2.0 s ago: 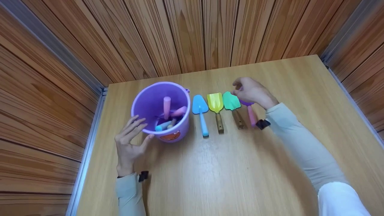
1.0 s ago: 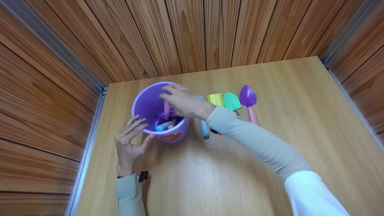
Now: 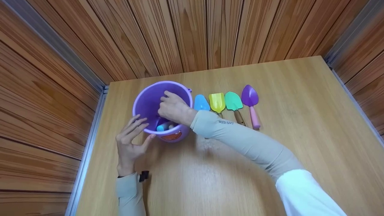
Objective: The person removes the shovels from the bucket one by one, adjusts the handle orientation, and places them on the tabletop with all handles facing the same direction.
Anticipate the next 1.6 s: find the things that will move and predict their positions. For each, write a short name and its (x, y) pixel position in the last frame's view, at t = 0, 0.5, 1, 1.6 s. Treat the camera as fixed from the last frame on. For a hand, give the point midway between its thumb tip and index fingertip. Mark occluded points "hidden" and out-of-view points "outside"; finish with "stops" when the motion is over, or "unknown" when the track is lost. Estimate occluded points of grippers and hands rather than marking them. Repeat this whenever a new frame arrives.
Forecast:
purple square shovel with pink handle: (164, 113) (161, 114) (164, 109) (174, 92)
right hand: (170, 116) (171, 106) (177, 102) (193, 90)

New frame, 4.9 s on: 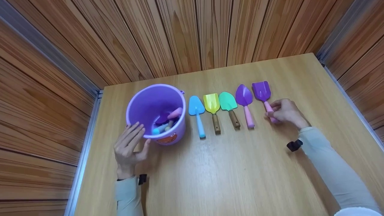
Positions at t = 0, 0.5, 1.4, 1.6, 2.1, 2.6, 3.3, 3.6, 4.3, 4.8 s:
purple square shovel with pink handle: (168, 116) (168, 116) (168, 116) (168, 116) (168, 116) (168, 116) (161, 119) (161, 119) (161, 113) (170, 100)
right hand: (271, 111) (271, 112) (245, 93) (229, 87) (180, 88) (163, 109) (169, 116) (170, 114) (171, 106) (183, 100)

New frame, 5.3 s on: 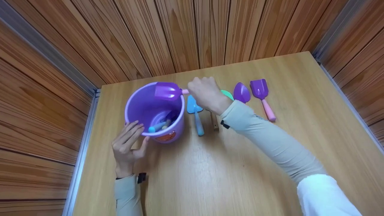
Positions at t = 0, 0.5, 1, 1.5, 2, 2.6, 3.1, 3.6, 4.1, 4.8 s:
purple square shovel with pink handle: (180, 92) (208, 82) (241, 83) (267, 90) (282, 93) stops
right hand: (196, 95) (221, 91) (251, 92) (274, 98) (287, 102) (289, 105) (278, 93) (244, 81) (199, 81) (160, 108)

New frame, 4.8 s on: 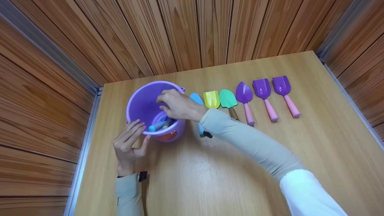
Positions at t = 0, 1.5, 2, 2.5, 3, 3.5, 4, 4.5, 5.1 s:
light blue rounded shovel: (159, 125) (156, 123) (157, 116) (156, 113) (160, 104) (170, 96) (192, 87) (228, 80) (254, 85)
right hand: (161, 106) (158, 123) (157, 111) (162, 111) (169, 105) (176, 98) (197, 92) (234, 87) (263, 92)

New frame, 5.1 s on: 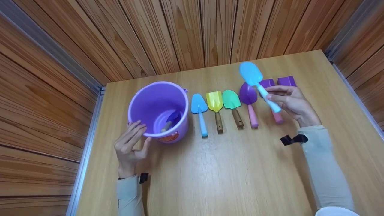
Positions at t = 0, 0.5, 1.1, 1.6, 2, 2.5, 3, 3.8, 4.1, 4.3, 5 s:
light blue rounded shovel: (259, 86) (281, 83) (298, 81) (304, 81) (310, 83) (312, 87) (311, 89) (310, 90) stops
right hand: (268, 94) (288, 91) (308, 89) (312, 93) (317, 94) (321, 98) (322, 98) (321, 97) (309, 86) (287, 77) (208, 79)

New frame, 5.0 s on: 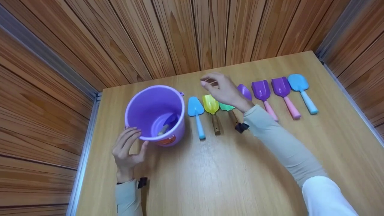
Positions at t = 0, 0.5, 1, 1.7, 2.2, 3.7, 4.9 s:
dark blue shovel with wooden handle: (168, 124) (168, 124) hidden hidden (158, 121) (202, 90) (263, 74)
right hand: (203, 82) (162, 102) (158, 130) (168, 127) (169, 122) (216, 97) (273, 85)

